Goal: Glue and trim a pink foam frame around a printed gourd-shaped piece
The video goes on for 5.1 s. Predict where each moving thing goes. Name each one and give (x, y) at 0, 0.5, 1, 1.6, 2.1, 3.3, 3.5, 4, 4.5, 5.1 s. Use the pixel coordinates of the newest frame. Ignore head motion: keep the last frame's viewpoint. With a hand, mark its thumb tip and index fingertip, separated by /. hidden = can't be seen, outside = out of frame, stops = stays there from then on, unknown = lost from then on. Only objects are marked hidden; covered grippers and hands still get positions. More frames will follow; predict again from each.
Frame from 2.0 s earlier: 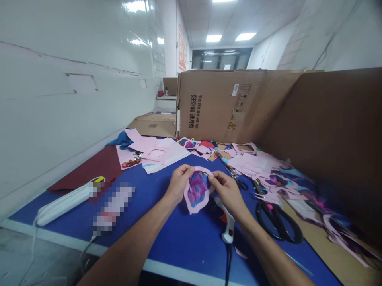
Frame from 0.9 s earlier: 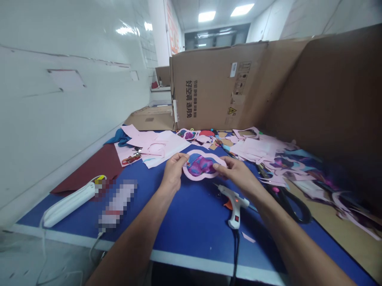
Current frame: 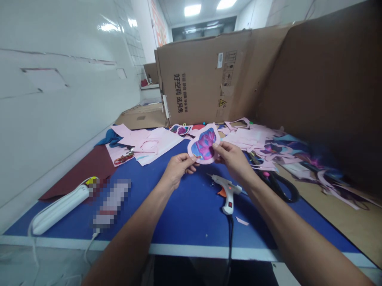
pink-framed purple and blue gourd-shaped piece: (204, 145) (198, 137) (199, 137) (198, 137) (198, 138) (194, 142) (195, 145) (196, 150) (198, 160) (198, 166)
left hand: (201, 158)/(197, 162) (196, 152)/(194, 158) (197, 152)/(196, 158) (198, 153)/(198, 160) (200, 156)/(199, 161) (199, 154)/(195, 158) (192, 149)/(192, 156) (189, 148)/(187, 156) (192, 150)/(190, 158) (192, 149)/(186, 162)
right hand: (210, 144)/(215, 153) (203, 151)/(205, 156) (202, 153)/(203, 157) (200, 155)/(201, 158) (200, 156)/(200, 159) (203, 149)/(206, 156) (204, 149)/(208, 157) (204, 149)/(207, 157) (202, 151)/(207, 159) (202, 152)/(208, 162)

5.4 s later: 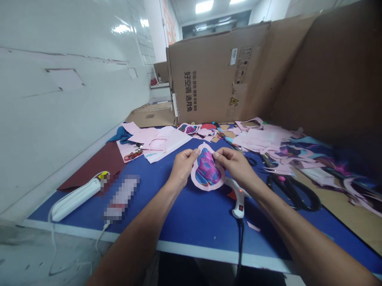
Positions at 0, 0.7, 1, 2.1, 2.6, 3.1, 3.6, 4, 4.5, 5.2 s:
pink-framed purple and blue gourd-shaped piece: (207, 168) (206, 173) (206, 176) (206, 180) (206, 179) (206, 179) (206, 181) (208, 178) (208, 177) (210, 174)

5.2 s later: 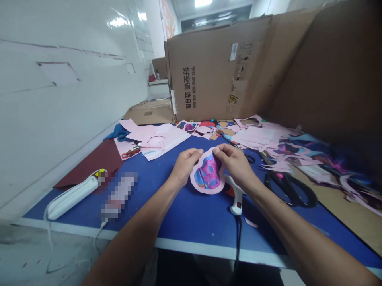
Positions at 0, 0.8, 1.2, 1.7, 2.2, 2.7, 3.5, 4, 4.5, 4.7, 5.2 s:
pink-framed purple and blue gourd-shaped piece: (208, 172) (207, 174) (208, 179) (206, 177) (206, 181) (204, 180) (204, 174) (204, 171) (203, 166) (204, 169) (202, 169)
left hand: (206, 149)/(200, 160) (210, 155)/(204, 160) (214, 159)/(206, 165) (211, 157)/(205, 162) (209, 158)/(205, 162) (210, 157)/(205, 162) (207, 152)/(201, 157) (206, 152)/(198, 159) (205, 154)/(201, 155) (205, 152)/(200, 154) (201, 148)/(194, 155)
right hand: (212, 150)/(216, 157) (208, 152)/(214, 158) (207, 153)/(212, 159) (208, 152)/(213, 159) (207, 155)/(212, 161) (205, 155)/(211, 163) (205, 155)/(211, 162) (204, 155)/(211, 163) (206, 153)/(211, 160) (205, 154)/(210, 161) (203, 158)/(209, 164)

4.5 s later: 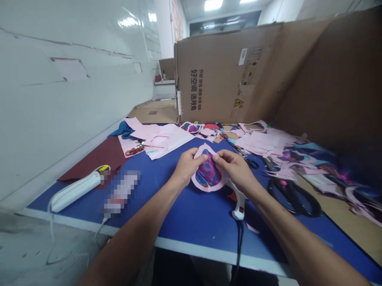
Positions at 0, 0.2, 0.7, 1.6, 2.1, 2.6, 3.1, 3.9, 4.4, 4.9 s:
pink-framed purple and blue gourd-shaped piece: (208, 168) (208, 171) (206, 172) (208, 170) (213, 170) (214, 173) (213, 175) (215, 177) (216, 174) (214, 170)

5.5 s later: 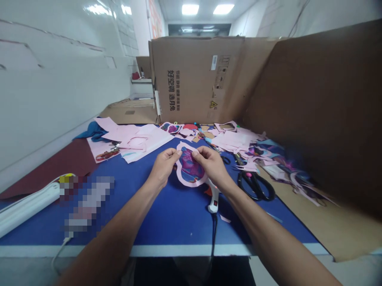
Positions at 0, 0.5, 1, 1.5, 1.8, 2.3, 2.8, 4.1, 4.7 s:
pink-framed purple and blue gourd-shaped piece: (190, 164) (191, 164) (191, 169) (190, 172) (190, 173) (191, 174) (190, 174) (189, 177) (190, 178)
left hand: (185, 150)/(178, 159) (187, 153)/(181, 158) (190, 155)/(183, 159) (189, 157)/(186, 159) (188, 157)/(185, 160) (188, 158)/(185, 161) (189, 158)/(184, 160) (186, 154)/(180, 158) (184, 152)/(178, 157)
right hand: (191, 152)/(195, 158) (191, 151)/(195, 158) (189, 153)/(193, 160) (185, 159)/(189, 163) stops

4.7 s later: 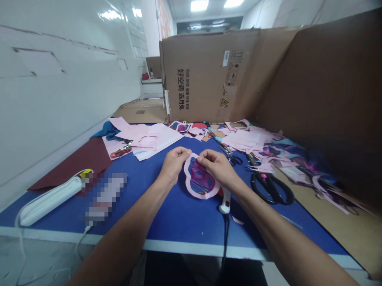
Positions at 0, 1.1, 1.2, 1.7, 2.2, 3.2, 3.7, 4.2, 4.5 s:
pink-framed purple and blue gourd-shaped piece: (201, 176) (202, 176) (202, 177) (198, 167) (219, 137) (205, 145) (201, 147) (205, 148) (206, 147)
left hand: (195, 150)/(189, 155) (197, 151)/(192, 156) (197, 152)/(191, 156) (190, 146)/(186, 151) (183, 147)/(183, 150) (186, 156)/(187, 158) (185, 156)/(187, 157) (187, 158)/(190, 159) (187, 159)/(190, 160)
right hand: (196, 157)/(201, 162) (196, 157)/(201, 162) (195, 158)/(200, 163) (197, 157)/(201, 161) (225, 138)/(228, 131) (212, 146)/(208, 145) (209, 149)/(203, 149) (210, 151)/(206, 151) (212, 151)/(209, 150)

